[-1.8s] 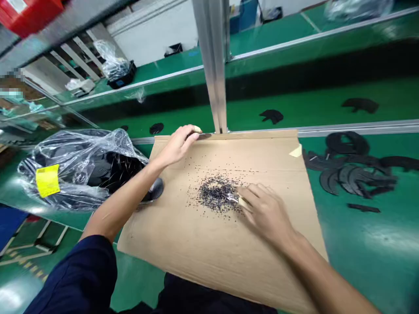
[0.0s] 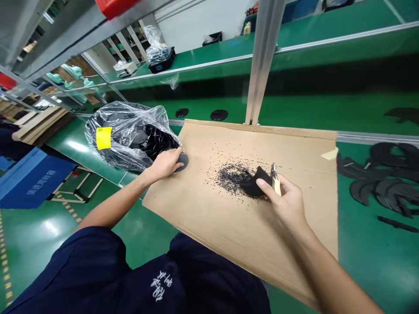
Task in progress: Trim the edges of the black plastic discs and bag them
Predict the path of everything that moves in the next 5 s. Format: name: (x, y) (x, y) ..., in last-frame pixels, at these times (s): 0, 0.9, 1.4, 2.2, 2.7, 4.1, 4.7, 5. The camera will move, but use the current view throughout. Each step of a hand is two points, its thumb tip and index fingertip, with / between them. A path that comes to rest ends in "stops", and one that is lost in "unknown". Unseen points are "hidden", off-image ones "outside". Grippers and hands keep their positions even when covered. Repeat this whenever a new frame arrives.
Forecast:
yellow-handled cutters: (276, 181) (265, 186) (263, 189) (257, 196) (260, 198) (257, 192) (256, 197) (259, 192)
curved black plastic piece: (255, 183) (249, 186) (247, 187) (239, 185) (240, 187) (235, 181) (237, 184) (239, 183)
round black plastic disc: (181, 161) (236, 183) (234, 181) (232, 184) stops
left hand: (179, 163)/(181, 155) (242, 182)/(250, 170) (244, 182)/(245, 179) (241, 190)/(244, 184) (242, 195)/(246, 180) (239, 189)/(246, 179) (239, 192)/(246, 186) (240, 190)/(246, 183)
right hand: (255, 176)/(260, 180) (246, 184)/(248, 185) (243, 184)/(247, 187) (247, 192)/(245, 189) (246, 194)/(245, 192) (253, 189)/(248, 181) (256, 191)/(250, 188) (262, 186)/(255, 184)

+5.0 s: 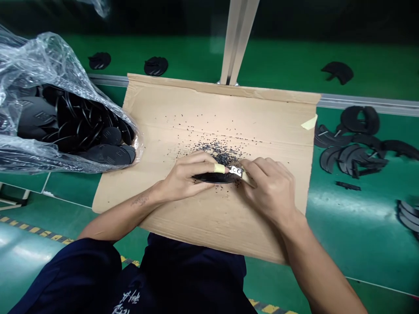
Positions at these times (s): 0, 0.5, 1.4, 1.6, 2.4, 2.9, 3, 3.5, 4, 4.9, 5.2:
yellow-handled cutters: (242, 174) (240, 184) (244, 181) (242, 183) (242, 173) (245, 172) (244, 175) (234, 177) (239, 184) (266, 165) (268, 168)
curved black plastic piece: (221, 178) (218, 174) (228, 185) (228, 187) (221, 175) (191, 62) (196, 70) (175, 71) stops
round black plastic disc: (209, 177) (208, 173) (216, 182) (215, 184) (212, 174) (184, 62) (189, 68) (170, 70) stops
curved black plastic piece: (338, 72) (338, 72) (338, 72) (338, 72) (338, 72) (338, 72) (338, 72) (338, 72) (388, 77) (242, 218) (246, 221)
round black plastic disc: hidden hidden hidden hidden hidden hidden hidden hidden hidden (116, 125) (176, 136)
left hand: (221, 180)/(229, 171) (216, 171)/(222, 168) (217, 176)/(230, 174) (218, 178)/(232, 175) (220, 180)/(228, 172) (196, 62)/(198, 56) (199, 63)/(200, 55) (303, 107)/(289, 109) (312, 70)/(315, 72) (108, 130)/(110, 124) (173, 127)/(176, 131)
right hand: (245, 168)/(237, 165) (235, 177)/(229, 175) (249, 168)/(240, 165) (248, 170)/(241, 167) (247, 169)/(239, 164) (241, 172)/(245, 165) (242, 175)/(245, 162) (247, 178)/(235, 171) (250, 176)/(243, 177) (237, 163)/(253, 161) (240, 165)/(253, 165)

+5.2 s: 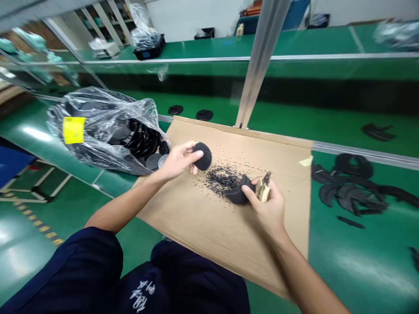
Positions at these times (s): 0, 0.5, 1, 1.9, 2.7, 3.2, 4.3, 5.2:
yellow-handled cutters: (264, 188) (264, 188) (254, 189) (258, 189) (258, 189) (259, 190) (253, 194) (245, 195)
round black plastic disc: (202, 156) (222, 177) (223, 181) (220, 176) (229, 184) (229, 185) (219, 186) (220, 189)
left hand: (203, 150)/(202, 154) (223, 171)/(227, 165) (225, 178)/(232, 168) (222, 170)/(221, 164) (228, 183)/(230, 173) (228, 183)/(231, 172) (231, 191)/(234, 177) (230, 190)/(230, 185)
right hand: (244, 183)/(254, 185) (243, 183)/(251, 184) (237, 186)/(243, 186) (241, 184)/(247, 184) (240, 184)/(246, 183) (239, 184)/(245, 184) (235, 190)/(239, 188) (231, 191)/(234, 191)

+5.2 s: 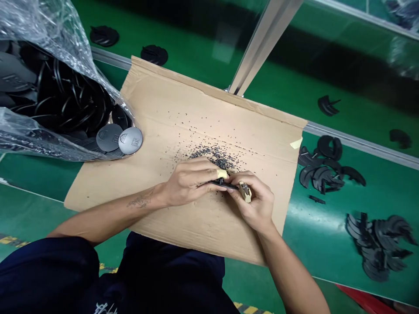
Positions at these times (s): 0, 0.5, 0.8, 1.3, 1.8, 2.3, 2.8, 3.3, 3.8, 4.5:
yellow-handled cutters: (245, 191) (255, 189) (254, 196) (254, 196) (272, 198) (261, 186) (260, 195) (251, 188) (244, 183) (244, 190)
curved black plastic piece: (226, 185) (227, 184) (227, 188) (225, 187) (225, 176) (225, 176) (229, 188) (224, 181) (221, 176) (224, 184)
round black plastic disc: (213, 182) (215, 184) (216, 185) (216, 186) (211, 174) (210, 173) (219, 189) (213, 178) (210, 175) (214, 181)
left hand: (228, 186)/(228, 179) (230, 189)/(235, 177) (228, 177)/(231, 183) (228, 178)/(231, 183) (228, 180)/(235, 172) (227, 178)/(231, 170) (229, 183)/(230, 183) (230, 187)/(231, 173) (226, 183)/(233, 175) (228, 190)/(237, 181)
right hand: (226, 184)/(231, 185) (232, 184)/(237, 179) (232, 189)/(237, 188) (234, 185)/(237, 185) (250, 184)/(249, 180) (239, 182)/(253, 169) (239, 189)/(247, 184) (233, 183)/(243, 175) (237, 180)/(233, 171) (236, 187)/(232, 175)

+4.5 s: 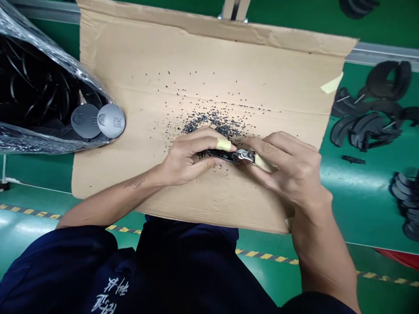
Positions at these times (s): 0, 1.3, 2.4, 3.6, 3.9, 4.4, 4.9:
yellow-handled cutters: (253, 159) (262, 159) (254, 158) (271, 138) (259, 144) (242, 155) (258, 147)
curved black plastic piece: (223, 155) (228, 147) (232, 167) (207, 98) (183, 3) outside outside
round black plastic disc: (211, 154) (214, 146) (218, 164) (195, 97) (173, 2) outside outside
curved black plastic piece: (358, 7) (358, 7) (358, 7) (358, 7) (358, 7) (358, 7) outside
left hand: (229, 162)/(240, 149) (224, 148)/(226, 137) (220, 152)/(238, 149) (185, 32)/(220, 64) outside (319, 37)/(299, 46) outside
right hand: (243, 157)/(236, 143) (240, 152)/(239, 147) (250, 150)/(247, 138) (272, 135)/(263, 126) (260, 143)/(253, 135) (251, 155)/(247, 151) (262, 150)/(259, 144)

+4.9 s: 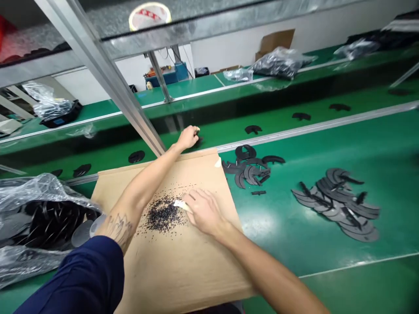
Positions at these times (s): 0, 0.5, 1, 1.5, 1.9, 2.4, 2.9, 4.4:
yellow-handled cutters: (183, 206) (188, 197) (184, 193) (172, 203) (170, 207) (167, 207) (167, 212) (171, 207)
curved black plastic piece: (197, 140) (180, 202) (179, 191) (167, 201) (168, 206) (165, 209) (162, 216) (156, 215)
round black plastic disc: (98, 227) (97, 222) (95, 218) (146, 206) (153, 209) (151, 212) (148, 220) (146, 219)
left hand: (197, 138)/(199, 135) (168, 211)/(175, 209) (91, 227)/(90, 214) (142, 202)/(144, 195) (150, 205)/(151, 197) (146, 207)/(152, 200) (151, 219)/(154, 208) (151, 219)/(152, 208)
right hand: (186, 207)/(182, 204) (168, 204)/(179, 202) (167, 194)/(182, 194) (156, 204)/(166, 201) (155, 210)/(163, 207) (151, 213)/(161, 206) (153, 216)/(159, 212) (168, 215)/(160, 199)

